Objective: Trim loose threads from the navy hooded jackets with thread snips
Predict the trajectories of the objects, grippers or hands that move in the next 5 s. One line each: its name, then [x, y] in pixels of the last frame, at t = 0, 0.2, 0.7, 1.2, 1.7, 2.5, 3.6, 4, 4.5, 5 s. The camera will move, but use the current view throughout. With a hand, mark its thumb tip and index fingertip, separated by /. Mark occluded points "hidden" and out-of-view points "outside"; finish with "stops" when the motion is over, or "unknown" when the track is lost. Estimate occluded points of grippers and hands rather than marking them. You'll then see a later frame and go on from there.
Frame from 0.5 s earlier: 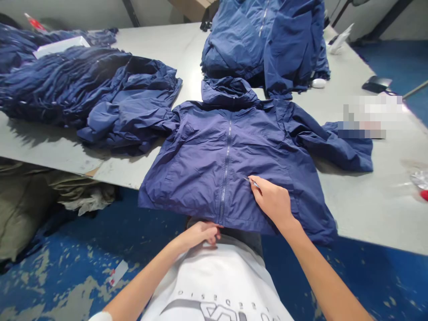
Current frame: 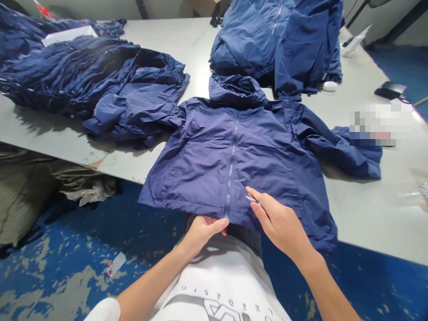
navy hooded jacket: [233, 156] [233, 153] [235, 152] [235, 152] [235, 153] [234, 157] [240, 153] [242, 141] [243, 136] [242, 135]
black thread snips: [254, 201] [248, 212] [251, 214] [253, 219] [252, 221] [265, 176] [268, 104] [264, 95] stops
left hand: [230, 218]/[224, 233] [235, 214]/[229, 229] [233, 215]/[228, 230] [234, 219]/[230, 233] [231, 222]/[229, 235] [194, 175]/[196, 161] [245, 105]/[247, 96] [249, 94]/[244, 103] [250, 92]/[247, 98] [251, 100]/[254, 98]
right hand: [253, 202]/[246, 188] [248, 214]/[240, 198] [247, 217]/[241, 207] [248, 220]/[242, 214] [245, 223]/[240, 217] [259, 177]/[255, 172] [260, 105]/[261, 101] [255, 95]/[259, 103] [256, 91]/[260, 101] [256, 95]/[258, 102]

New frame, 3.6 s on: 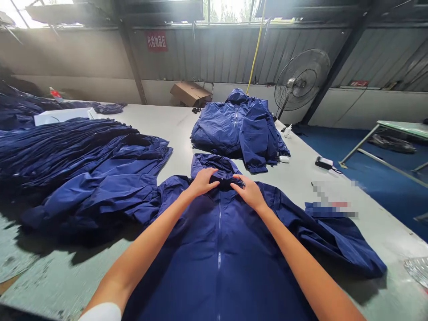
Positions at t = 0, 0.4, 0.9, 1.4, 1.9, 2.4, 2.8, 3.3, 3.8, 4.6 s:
navy hooded jacket: [220, 236] [220, 217] [221, 213] [220, 211] [220, 209] [220, 211] stops
black thread snips: [238, 183] [234, 171] [233, 169] [233, 170] [230, 174] [230, 171] [229, 172] [229, 174] [232, 170] [233, 170]
left hand: [218, 183]/[220, 174] [221, 170]/[218, 175] [222, 168]/[221, 172] [224, 175]/[226, 172] [223, 174]/[217, 179] [222, 172]/[224, 172] [221, 173]/[220, 173] [220, 170]/[218, 171] [220, 170]/[224, 169] [226, 179]/[225, 178]
right hand: [232, 184]/[232, 179] [227, 172]/[231, 177] [227, 168]/[232, 175] [227, 171]/[230, 176] [225, 174]/[228, 178] [227, 173]/[229, 177] [227, 173]/[228, 178] [225, 177]/[227, 179] [224, 173]/[226, 176] [226, 171]/[228, 176]

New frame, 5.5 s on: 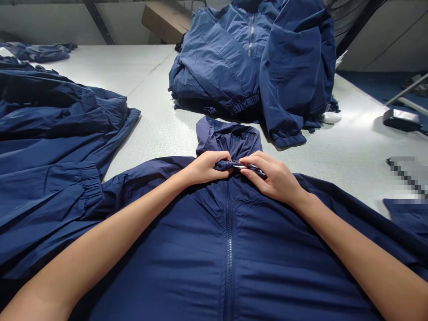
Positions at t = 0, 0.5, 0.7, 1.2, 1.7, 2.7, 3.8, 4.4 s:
black thread snips: [249, 168] [248, 166] [248, 166] [251, 162] [252, 168] [255, 171] [261, 162] [262, 160]
left hand: [230, 171]/[229, 170] [231, 173]/[229, 171] [231, 172]/[229, 171] [232, 172]/[229, 171] [232, 173]/[228, 169] [231, 155]/[229, 150] [241, 168]/[242, 161] [230, 160]/[233, 152]
right hand: [244, 171]/[238, 165] [244, 172]/[238, 164] [245, 171]/[238, 163] [248, 167]/[241, 160] [238, 172]/[237, 166] [236, 170]/[236, 158] [238, 168]/[242, 162] [241, 162]/[241, 158]

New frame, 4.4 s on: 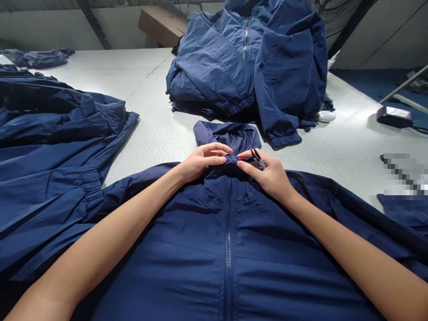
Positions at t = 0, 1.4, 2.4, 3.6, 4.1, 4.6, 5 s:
black thread snips: [257, 160] [245, 165] stops
left hand: [227, 160]/[230, 152] [229, 166]/[235, 148] [227, 169]/[226, 151] stops
right hand: [238, 162]/[238, 158] [240, 167]/[239, 157] [238, 170]/[233, 165] stops

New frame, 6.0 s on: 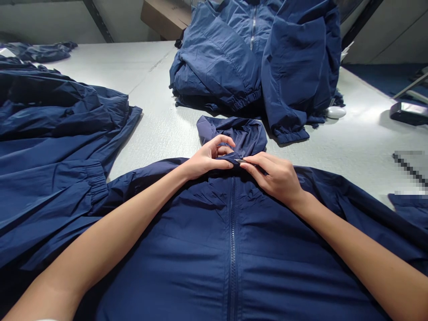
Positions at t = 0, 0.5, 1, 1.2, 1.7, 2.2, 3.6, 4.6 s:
navy hooded jacket: [233, 232] [233, 232] [233, 232] [233, 232] [233, 231] [232, 232] outside hidden
black thread snips: [247, 163] [248, 163] [247, 164] [248, 164] [256, 165] [253, 171] outside outside
left hand: [234, 167]/[233, 146] [234, 166]/[232, 146] [235, 168]/[234, 148] [235, 168]/[233, 148] [235, 167]/[233, 148] [237, 173]/[236, 152] outside outside
right hand: [244, 167]/[242, 163] [244, 167]/[242, 162] [243, 168]/[241, 163] [243, 168]/[241, 164] [243, 167]/[244, 160] [245, 171]/[239, 168] outside outside

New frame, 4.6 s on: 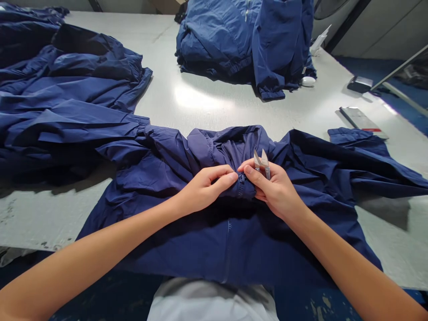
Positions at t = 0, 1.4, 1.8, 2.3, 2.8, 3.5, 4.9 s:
black thread snips: [261, 165] [266, 168] [272, 164] [260, 167] [278, 160] [258, 178] [259, 175]
left hand: [241, 176]/[227, 188] [236, 189]/[240, 186] [241, 184]/[236, 173] [244, 194]/[231, 196] [236, 174]/[233, 174] [236, 177]/[233, 177] [235, 177]/[231, 179]
right hand: [244, 167]/[240, 172] [246, 167]/[244, 172] [253, 163]/[248, 167] [246, 164]/[248, 161] [262, 165]/[261, 156] [249, 179]/[246, 173] [255, 179]/[250, 172]

